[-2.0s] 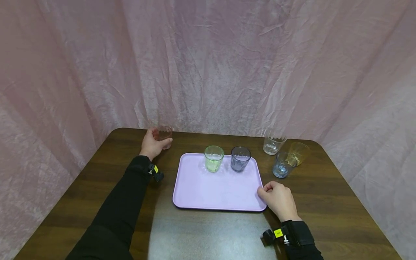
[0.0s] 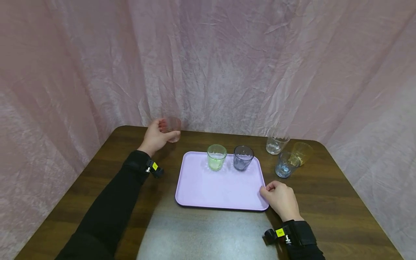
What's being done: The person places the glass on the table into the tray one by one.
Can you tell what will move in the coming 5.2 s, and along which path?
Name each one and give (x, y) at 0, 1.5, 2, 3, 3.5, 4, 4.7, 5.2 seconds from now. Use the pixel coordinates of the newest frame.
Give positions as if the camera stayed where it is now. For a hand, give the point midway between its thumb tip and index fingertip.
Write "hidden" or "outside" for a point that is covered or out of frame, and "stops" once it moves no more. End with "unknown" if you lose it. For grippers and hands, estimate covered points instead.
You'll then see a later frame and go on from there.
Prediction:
pink glass: (172, 130) (188, 141) (191, 145) (194, 154) stops
left hand: (170, 125) (186, 137) (189, 141) (193, 151) (193, 152) (193, 152) (173, 143) (175, 169)

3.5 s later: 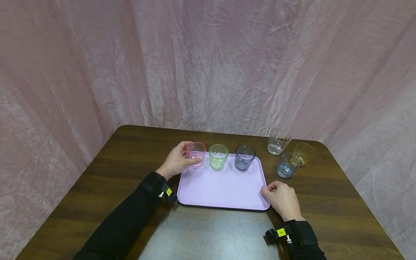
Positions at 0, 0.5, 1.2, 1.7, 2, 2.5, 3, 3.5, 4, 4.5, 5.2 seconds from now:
left hand: (195, 152) (195, 151) (175, 142) (177, 168) (179, 176) (180, 180) stops
right hand: (263, 190) (263, 190) (263, 190) (264, 189) (272, 181) (293, 167) (289, 165) (286, 164) (285, 163) (286, 163) (283, 157)

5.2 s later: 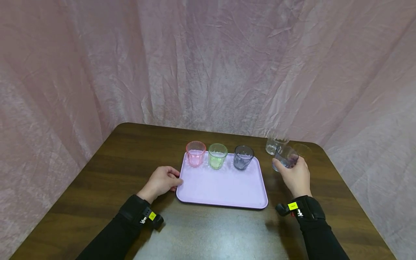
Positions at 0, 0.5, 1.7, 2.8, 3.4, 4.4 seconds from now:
blue glass: (284, 159) (281, 153) (268, 148) (257, 146) (247, 147) (233, 147)
right hand: (281, 158) (277, 152) (264, 147) (253, 146) (243, 145) (229, 147)

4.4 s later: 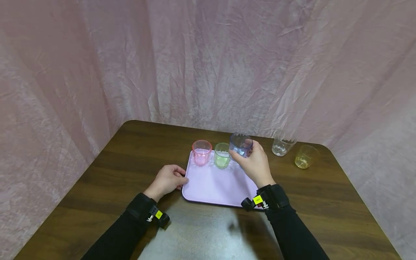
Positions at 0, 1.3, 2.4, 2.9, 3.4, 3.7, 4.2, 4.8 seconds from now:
blue glass: (240, 147) (220, 153) (208, 164) (207, 166) (206, 168) stops
right hand: (236, 146) (216, 153) (205, 163) (205, 165) (203, 168) (202, 169) (202, 170) (208, 165)

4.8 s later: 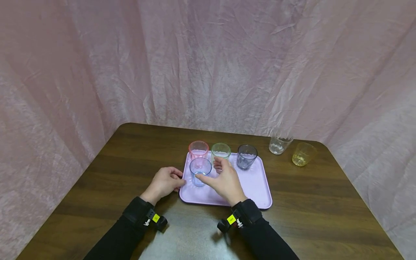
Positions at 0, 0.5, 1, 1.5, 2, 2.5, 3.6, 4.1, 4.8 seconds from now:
right hand: (204, 166) (229, 153) (250, 149) (266, 148) (283, 150) (299, 152) (306, 155) (305, 152) (302, 153)

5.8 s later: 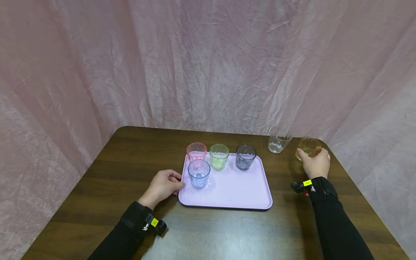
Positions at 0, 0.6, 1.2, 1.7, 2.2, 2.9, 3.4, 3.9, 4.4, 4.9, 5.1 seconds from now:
yellow glass: (307, 149) (310, 144) (309, 140) (301, 137) (288, 134) (272, 138) (260, 143) (249, 150) (241, 157) (233, 167) (230, 169)
right hand: (306, 148) (307, 144) (307, 139) (299, 136) (285, 135) (270, 138) (257, 144) (246, 151) (238, 158) (230, 169) (228, 172)

